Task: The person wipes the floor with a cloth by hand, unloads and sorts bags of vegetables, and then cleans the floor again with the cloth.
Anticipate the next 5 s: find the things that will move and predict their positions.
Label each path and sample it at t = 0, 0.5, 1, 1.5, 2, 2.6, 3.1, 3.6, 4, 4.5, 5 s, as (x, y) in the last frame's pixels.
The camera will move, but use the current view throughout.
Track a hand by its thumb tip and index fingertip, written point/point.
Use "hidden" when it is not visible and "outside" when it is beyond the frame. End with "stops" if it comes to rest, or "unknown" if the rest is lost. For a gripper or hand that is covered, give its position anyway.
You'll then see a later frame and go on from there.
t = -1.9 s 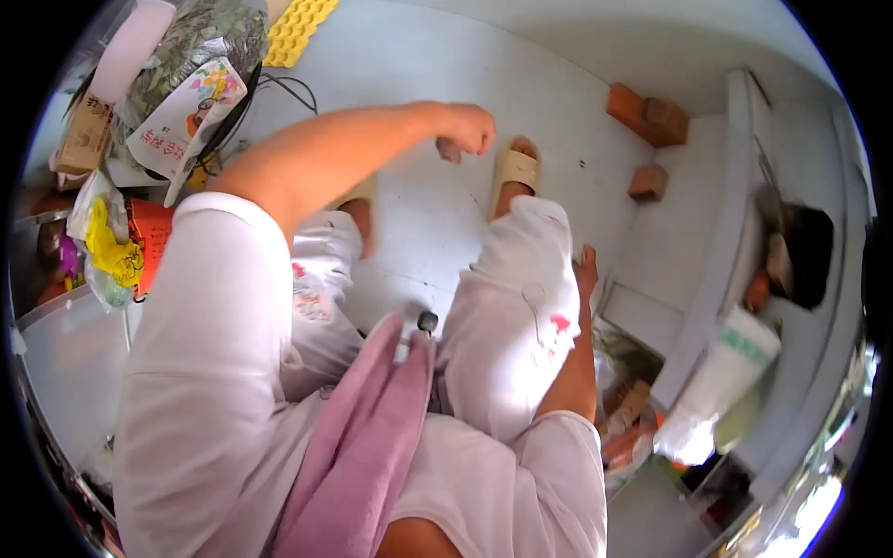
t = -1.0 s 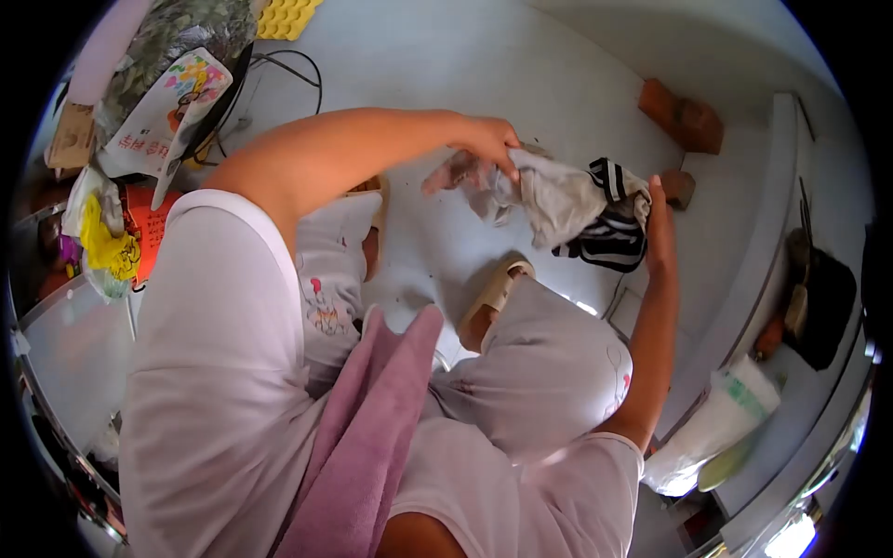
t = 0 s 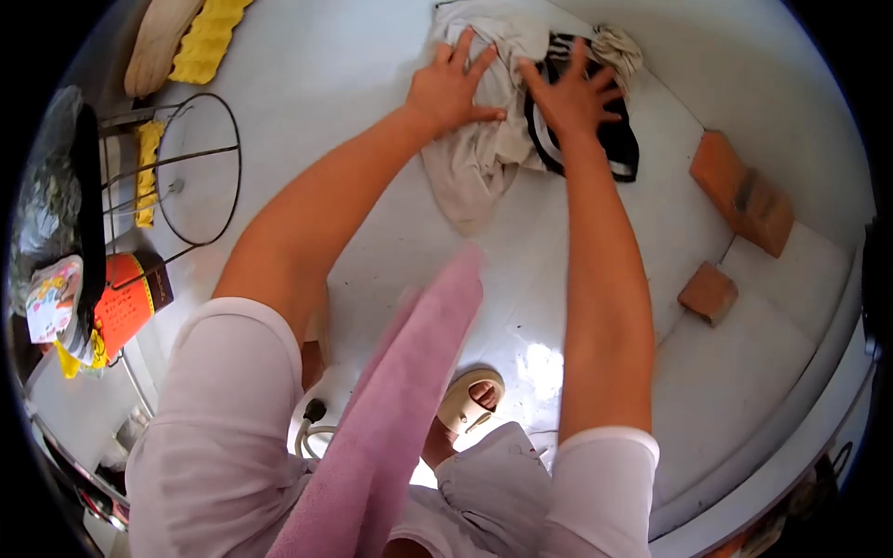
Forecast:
beige cloth with black striped trim: (513, 105) (445, 258) (412, 54) (588, 151) (533, 276) (457, 79) (459, 232) (451, 241) (414, 175) (389, 101) (550, 233)
left hand: (504, 119)/(494, 49) (412, 307)/(413, 262) (417, 52)/(378, 32) (583, 199)/(590, 151) (498, 311)/(504, 273) (454, 132)/(433, 86) (441, 279)/(446, 231) (430, 278)/(440, 213) (413, 241)/(384, 173) (392, 120)/(341, 79) (540, 269)/(553, 213)
right hand: (526, 65)/(579, 43) (440, 287)/(449, 248) (405, 26)/(394, 3) (605, 163)/(632, 150) (521, 291)/(546, 270) (451, 91)/(472, 54) (486, 252)/(497, 235) (525, 135)/(530, 103) (417, 167)/(408, 128) (379, 62)/(371, 27) (580, 234)/(603, 205)

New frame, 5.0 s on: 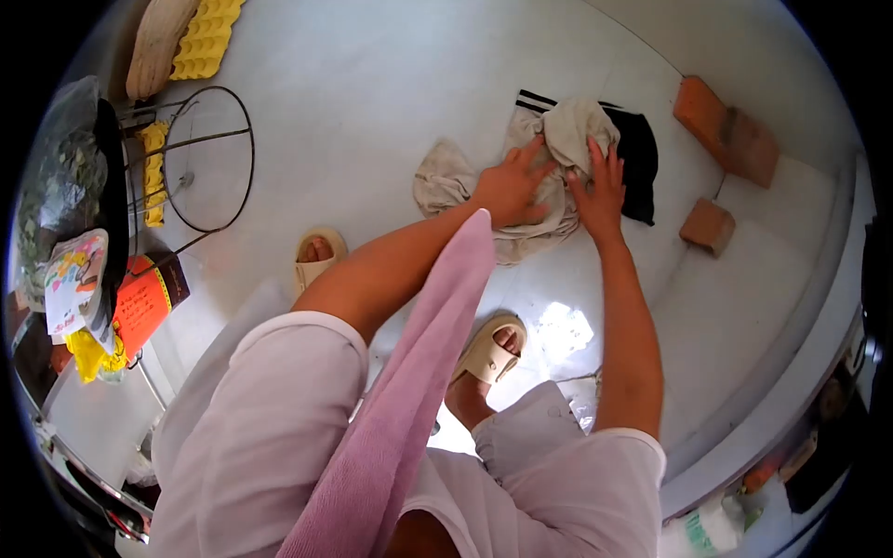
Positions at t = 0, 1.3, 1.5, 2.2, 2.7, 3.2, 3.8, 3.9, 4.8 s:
beige cloth with black striped trim: (551, 174) (654, 315) (523, 311) (467, 170) (451, 152) (460, 68) (570, 246) (556, 239) (609, 169)
small pinkish-brown rag: hidden (322, 193) (291, 245) (373, 188) hidden hidden hidden hidden (559, 177)
left hand: (547, 207)/(552, 155) (329, 86)/outside (304, 181)/(318, 123) (397, 156)/(401, 130) (440, 174)/(429, 124) (437, 44)/(408, 18) (564, 261)/(590, 235) (547, 254)/(569, 227) (606, 192)/(630, 171)
right hand: (578, 173)/(596, 145) (765, 399)/(762, 367) (712, 374)/(700, 352) (542, 180)/(558, 152) (461, 186)/(462, 146) (472, 43)/(473, 16) (577, 273)/(604, 262) (558, 265)/(586, 246) (626, 202)/(638, 189)

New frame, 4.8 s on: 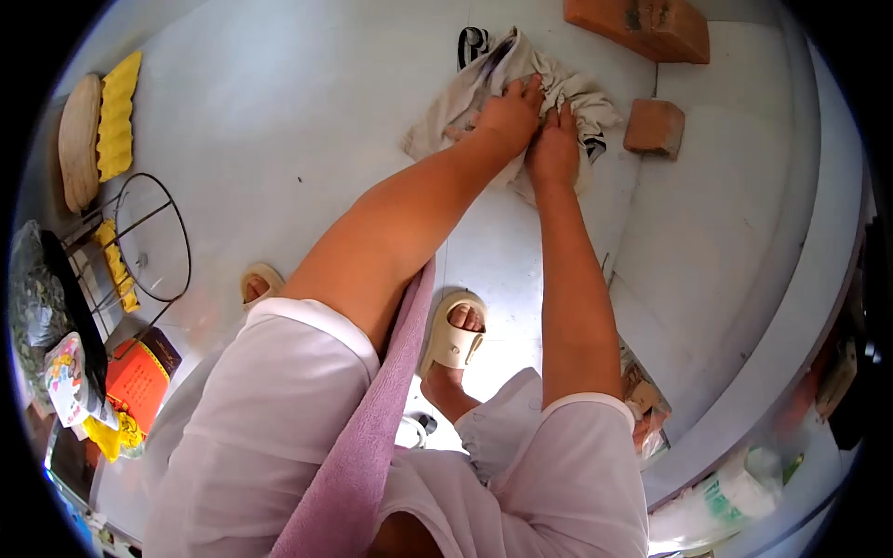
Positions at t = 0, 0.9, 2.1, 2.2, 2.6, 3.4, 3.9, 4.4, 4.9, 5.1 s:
beige cloth with black striped trim: (509, 105) (536, 131) (530, 271) (530, 248) (390, 161) (297, 168) (370, 262) (459, 156) (494, 258) (445, 270)
small pinkish-brown rag: (458, 133) (479, 151) hidden hidden hidden hidden hidden hidden hidden hidden
left hand: (515, 129)/(535, 98) (534, 144)/(568, 120) (541, 289)/(561, 281) (542, 268)/(562, 257) (387, 178)/(395, 142) (304, 198)/(285, 164) (353, 281)/(361, 256) (449, 157)/(457, 125) (474, 272)/(498, 251) (416, 300)/(439, 279)
right hand: (542, 132)/(552, 114) (567, 159)/(585, 138) (550, 303)/(566, 304) (551, 281)/(570, 280) (415, 170)/(426, 142) (328, 183)/(308, 157) (382, 283)/(379, 261) (492, 160)/(495, 130) (505, 267)/(528, 240) (448, 298)/(470, 269)

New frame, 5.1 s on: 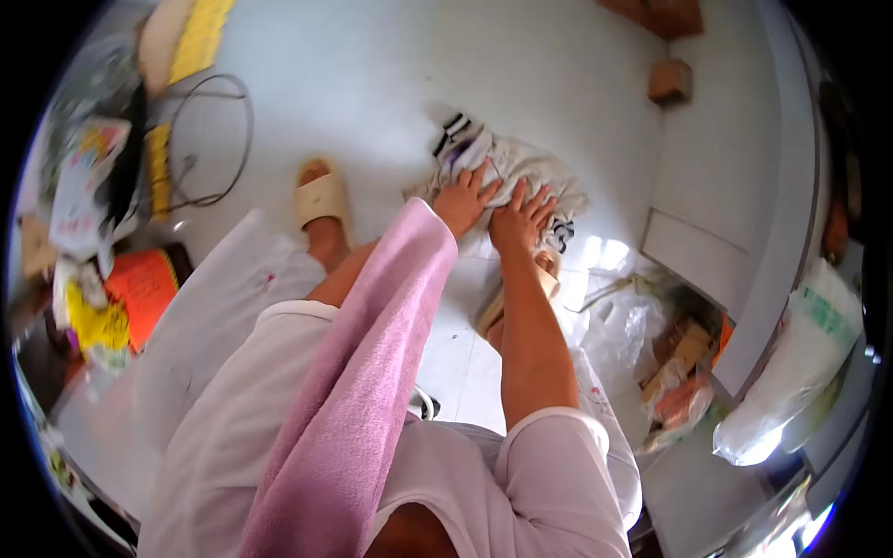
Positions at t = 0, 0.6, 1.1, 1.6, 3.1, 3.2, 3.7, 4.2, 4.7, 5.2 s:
beige cloth with black striped trim: (502, 174) (436, 245) (423, 177) (332, 190) (467, 145) (470, 170) (474, 102) (619, 183) (582, 268) (659, 237)
small pinkish-brown rag: hidden hidden (383, 188) hidden hidden hidden hidden (536, 176) (522, 242) hidden
left hand: (473, 201)/(497, 181) (441, 255)/(458, 238) (408, 172)/(428, 159) (318, 244)/(298, 223) (429, 169)/(433, 151) (432, 197)/(433, 182) (432, 128)/(439, 98) (604, 179)/(594, 172) (553, 271)/(565, 261) (645, 249)/(655, 231)
right hand: (502, 207)/(524, 180) (443, 259)/(450, 249) (443, 190)/(449, 159) (319, 225)/(305, 211) (453, 172)/(455, 153) (453, 194)/(455, 179) (461, 122)/(458, 98) (600, 201)/(614, 183) (566, 287)/(582, 273) (669, 243)/(685, 232)

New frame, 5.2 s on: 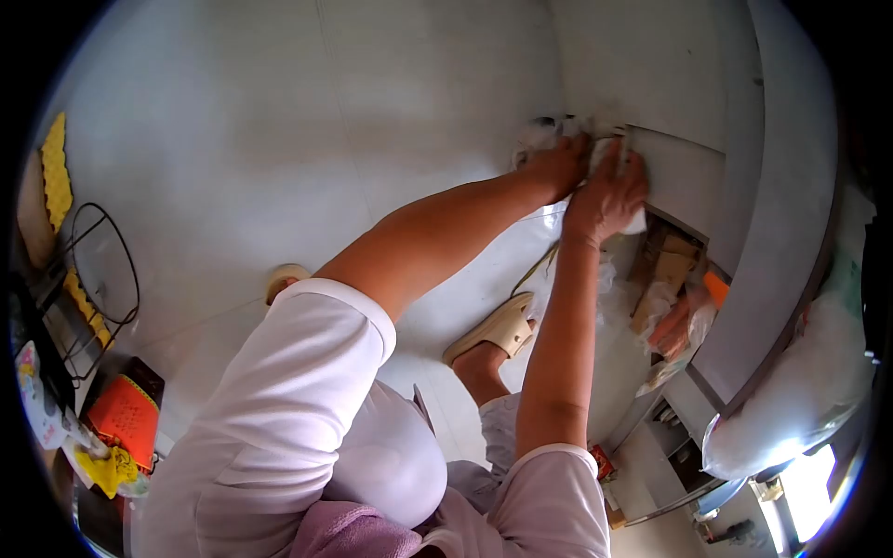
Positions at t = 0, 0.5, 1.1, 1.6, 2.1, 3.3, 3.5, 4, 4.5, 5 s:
beige cloth with black striped trim: (586, 156) (554, 149) (487, 113) (475, 66) (477, 253) (426, 162) (416, 143) (429, 68) (437, 55) (473, 132)
small pinkish-brown rag: hidden hidden (464, 148) (438, 91) hidden hidden hidden (373, 103) hidden hidden
left hand: (574, 176)/(581, 147) (540, 182)/(551, 165) (465, 92)/(466, 45) (447, 48)/(479, 7) (497, 232)/(515, 222) (377, 172)/(401, 114) (385, 127)/(401, 82) (401, 39)/(418, 7) (414, 11)/outside (458, 101)/(481, 71)
right hand: (600, 162)/(618, 142) (551, 180)/(570, 161) (505, 45)/(491, 20) (462, 27)/outside (497, 227)/(526, 217) (415, 131)/(429, 95) (418, 88)/(429, 54) (431, 27)/(444, 1) outside (476, 89)/(500, 63)

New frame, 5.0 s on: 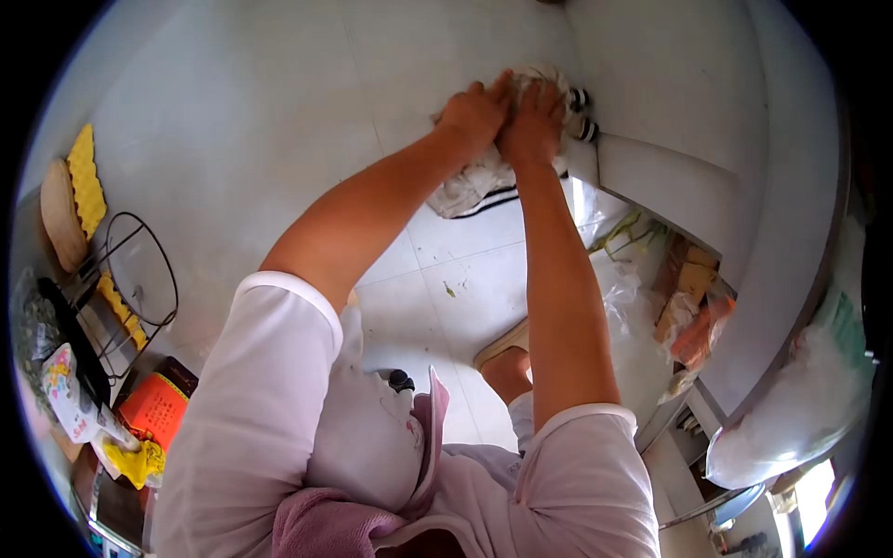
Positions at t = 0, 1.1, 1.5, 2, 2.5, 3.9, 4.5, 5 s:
beige cloth with black striped trim: (502, 151) (384, 206) (353, 141) (473, 299) (340, 253) (203, 171) (280, 187) (283, 182)
small pinkish-brown rag: hidden hidden hidden (425, 268) hidden (196, 224) (141, 287) (124, 242)
left hand: (488, 122)/(508, 92) (351, 182)/(365, 136) (315, 166)/(303, 132) (465, 291)/(486, 270) (306, 244)/(313, 213) (220, 192)/(192, 169) (164, 279)/(156, 287) (140, 248)/(131, 233)
right hand: (504, 109)/(526, 83) (386, 148)/(399, 108) (316, 137)/(319, 103) (475, 279)/(507, 268) (324, 224)/(326, 181) (327, 236)/(316, 200) (306, 230)/(301, 178) (308, 229)/(300, 172)

